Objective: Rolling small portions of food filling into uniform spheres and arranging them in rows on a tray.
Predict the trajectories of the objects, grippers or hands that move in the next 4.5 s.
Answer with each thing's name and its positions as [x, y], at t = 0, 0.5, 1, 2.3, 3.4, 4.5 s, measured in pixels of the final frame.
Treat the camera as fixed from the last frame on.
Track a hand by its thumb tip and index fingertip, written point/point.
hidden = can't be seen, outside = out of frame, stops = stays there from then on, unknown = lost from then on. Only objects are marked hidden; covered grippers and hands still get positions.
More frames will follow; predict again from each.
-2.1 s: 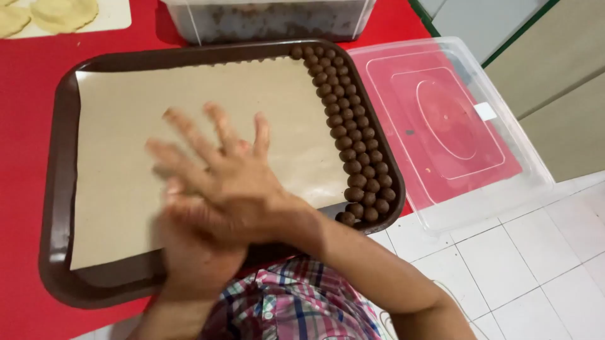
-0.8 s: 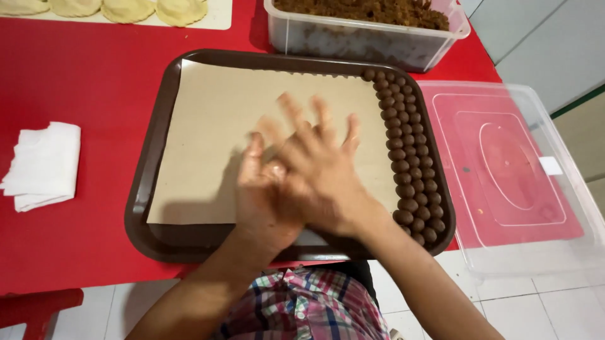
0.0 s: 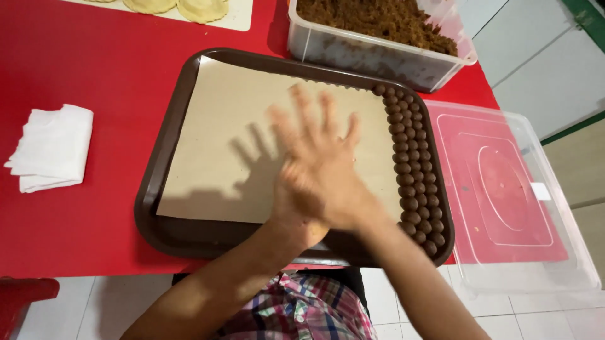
brown filling ball: hidden hidden hidden [319, 208] [321, 177] [376, 99]
left hand: [311, 162]/[323, 141] [307, 168]/[306, 149] [301, 162]/[333, 137] [296, 149]/[332, 150] [310, 140]/[337, 163] [365, 72]/[359, 90]
right hand: [277, 165]/[272, 110] [265, 220]/[246, 152] [283, 188]/[277, 131] [311, 218]/[273, 148] [444, 162]/[441, 103] [553, 238]/[549, 213]

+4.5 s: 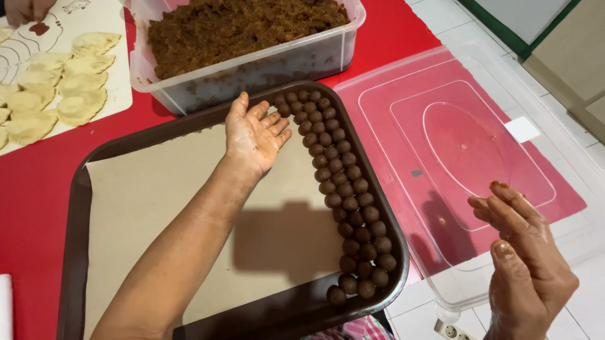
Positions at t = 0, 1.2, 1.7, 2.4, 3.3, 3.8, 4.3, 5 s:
brown filling ball: [283, 110] [285, 113] [281, 121] [287, 116] [286, 116] [286, 124] stops
left hand: [246, 95]/[267, 105] [281, 125]/[280, 97] [279, 128]/[275, 109] [286, 120]/[282, 102] [285, 122]/[281, 119] [280, 123]/[276, 111] [149, 218]/[146, 204] [116, 235]/[113, 223]
right hand: [498, 243]/[496, 199] [504, 245]/[503, 209] [515, 246]/[507, 211] [522, 246]/[517, 211] [524, 251]/[519, 213] [530, 252]/[523, 213] [393, 161]/[383, 132] [189, 65]/[186, 49]

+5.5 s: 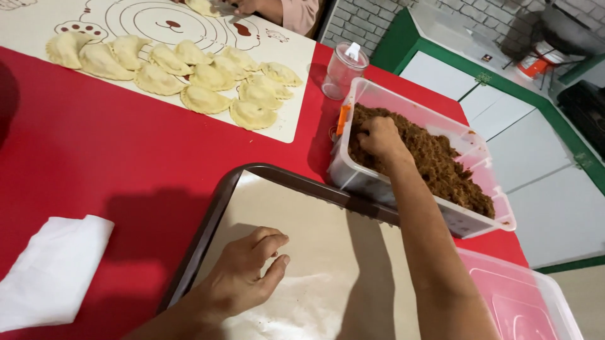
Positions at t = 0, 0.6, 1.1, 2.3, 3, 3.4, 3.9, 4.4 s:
right hand: [361, 138]/[363, 134] [367, 143]/[367, 141] [376, 135]/[378, 137] [380, 133]/[380, 132] [389, 129]/[383, 114] [377, 133]/[376, 132] [366, 138]/[366, 134] [377, 148]/[379, 145]

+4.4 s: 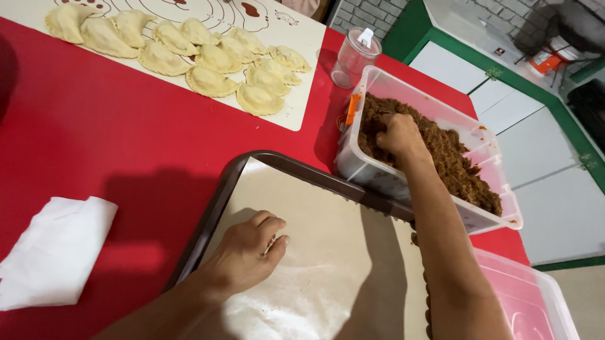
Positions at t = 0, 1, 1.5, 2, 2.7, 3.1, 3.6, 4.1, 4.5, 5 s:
brown filling ball: hidden [302, 294] outside outside outside outside outside outside outside outside
left hand: [283, 240]/[283, 227] [288, 229]/[326, 247] [322, 296]/[350, 318] [326, 311]/outside [323, 319]/[372, 309] outside/[385, 331] [333, 334]/[388, 327] outside outside outside
right hand: [385, 139]/[387, 136] [319, 313]/[304, 295] outside outside outside outside outside outside outside outside

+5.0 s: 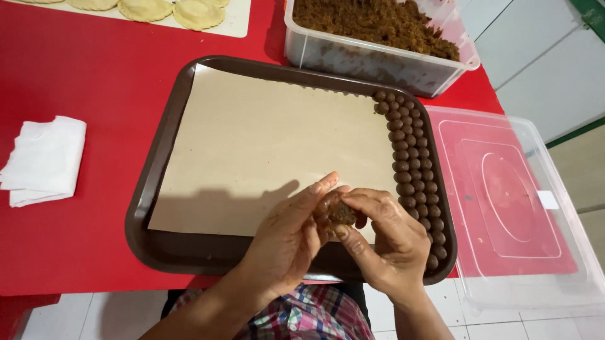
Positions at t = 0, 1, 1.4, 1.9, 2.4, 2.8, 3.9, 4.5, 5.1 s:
brown filling ball: [338, 212] [340, 217] [346, 223] [345, 218] [349, 224] [343, 225] [342, 222] [255, 163] [250, 175]
left hand: [312, 188]/[333, 178] [330, 201]/[351, 214] [342, 229]/[355, 225] [334, 206]/[356, 216] [346, 218]/[359, 227] [342, 208]/[352, 224] [349, 212]/[347, 226] [253, 141]/[267, 154] [218, 129]/[273, 117]
right hand: [339, 228]/[346, 202] [350, 223]/[347, 206] [358, 227]/[352, 215] [360, 226]/[356, 206] [352, 224]/[353, 214] [349, 232]/[348, 213] [348, 221]/[348, 214] outside [277, 83]/[257, 43]

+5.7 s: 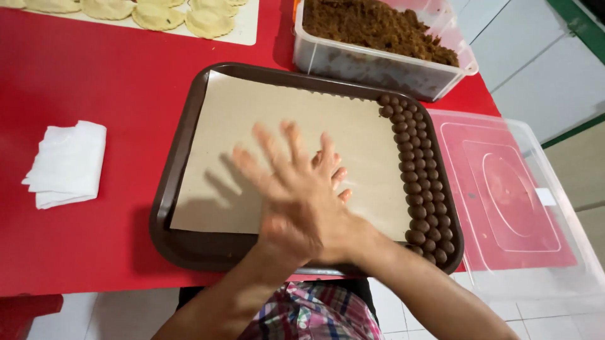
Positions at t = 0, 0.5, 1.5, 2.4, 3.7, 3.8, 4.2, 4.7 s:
brown filling ball: [297, 194] [323, 211] hidden hidden hidden hidden hidden [337, 208]
left hand: [267, 227]/[237, 153] [301, 163]/[308, 188] [311, 152]/[326, 119] [294, 149]/[335, 127] [292, 146]/[329, 126] [309, 161]/[325, 136] [316, 150]/[353, 139] [310, 150]/[354, 151]
right hand: [289, 232]/[260, 158] [331, 160]/[306, 101] [313, 183]/[302, 125] [316, 198]/[300, 133] [294, 193]/[291, 132] [300, 178]/[292, 119] [305, 192]/[262, 147] [377, 175]/[337, 110]

